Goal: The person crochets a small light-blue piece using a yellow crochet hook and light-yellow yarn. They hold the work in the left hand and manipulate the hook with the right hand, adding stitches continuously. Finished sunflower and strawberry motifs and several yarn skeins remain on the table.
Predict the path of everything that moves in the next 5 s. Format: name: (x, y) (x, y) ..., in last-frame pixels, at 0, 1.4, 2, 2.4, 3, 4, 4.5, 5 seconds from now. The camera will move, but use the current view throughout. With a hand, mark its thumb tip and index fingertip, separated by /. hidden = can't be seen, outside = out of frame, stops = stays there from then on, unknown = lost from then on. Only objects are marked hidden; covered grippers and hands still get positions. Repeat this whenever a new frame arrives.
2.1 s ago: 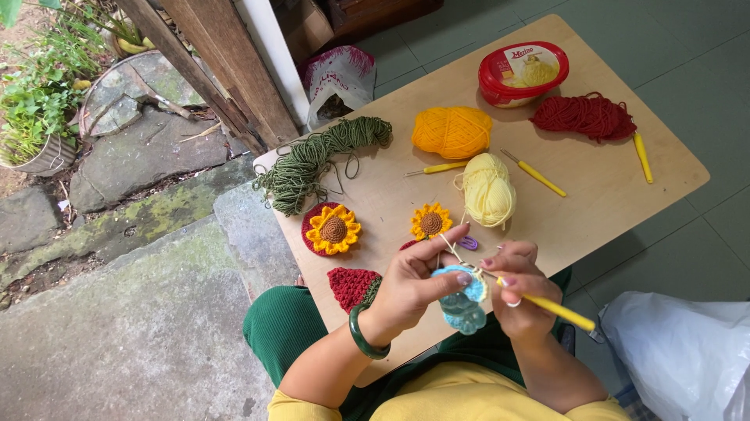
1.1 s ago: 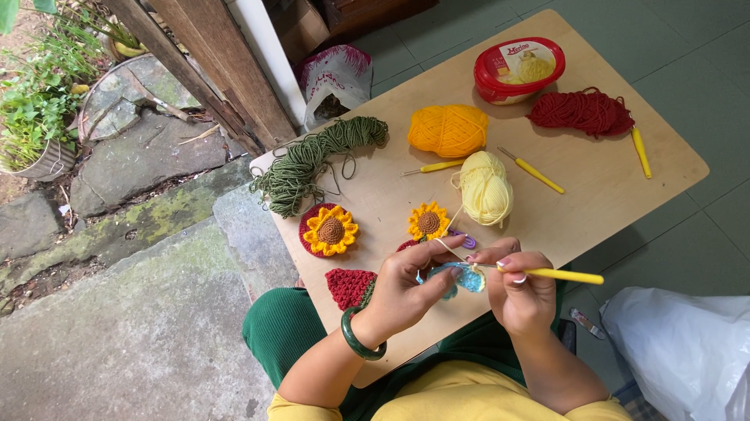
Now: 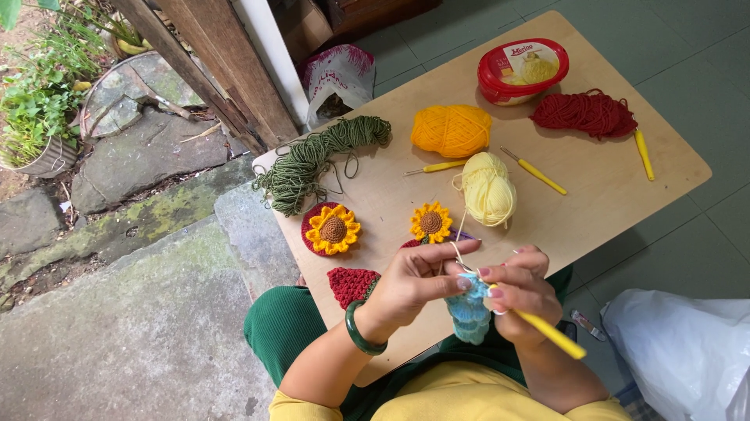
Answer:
yellow-handled crochet hook: (523, 312) (548, 291) (554, 267) (615, 252) (513, 233) (528, 247) (537, 277) (504, 315)
light-blue crochet piece: (469, 306) (452, 279) (477, 276) (528, 264) (455, 260) (459, 265) (450, 271) (452, 273)
light-yellow yarn skein: (489, 189) (489, 189) (489, 189) (487, 207) stops
left hand: (464, 285)/(477, 244) (458, 274)/(473, 245) (467, 265)/(473, 248) (418, 258)/(424, 226) (444, 247)/(448, 223) (460, 258)/(463, 220) (454, 264)/(460, 237) (465, 271)/(459, 236)
right hand: (494, 299)/(491, 300) (525, 285)/(512, 291) (541, 270)/(529, 268) (599, 253)/(598, 250) (503, 238)/(488, 234) (515, 252)/(498, 246) (512, 280)/(492, 270) (481, 283)/(479, 281)

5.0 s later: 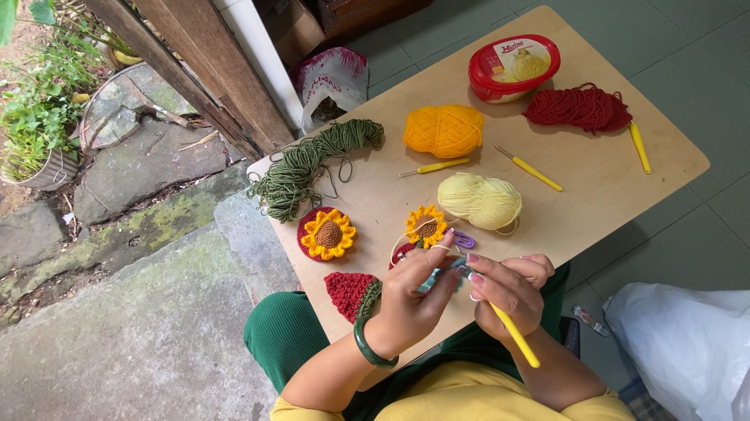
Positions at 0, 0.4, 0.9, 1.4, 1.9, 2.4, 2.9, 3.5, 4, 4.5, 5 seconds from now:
yellow-handled crochet hook: (499, 313) (540, 297) (503, 306) (535, 291) (541, 261) (528, 284) (520, 281) (533, 267) (531, 292) (505, 313) (548, 279)
light-blue crochet piece: (445, 274) (453, 292) (448, 274) (450, 290) (449, 283) (447, 285) (445, 281) (455, 281) (448, 275) (469, 290) (457, 282)
left hand: (459, 271)/(451, 236) (460, 278)/(462, 238) (461, 270)/(460, 237) (464, 276)/(463, 233) (462, 281)/(471, 242) (473, 290)/(476, 257) (467, 284)/(458, 225) (452, 271)/(458, 223) (447, 267)/(445, 217) (477, 287)/(456, 223) (461, 280)/(449, 212)
right hand: (476, 282)/(473, 281) (509, 298)/(493, 287) (474, 290)/(467, 291) (512, 284)/(499, 290) (533, 270)/(518, 267) (503, 284)/(486, 282) (498, 285)/(479, 280) (517, 273)/(498, 273) (506, 294)/(491, 285) (477, 295)/(480, 299) (531, 286)/(508, 280)

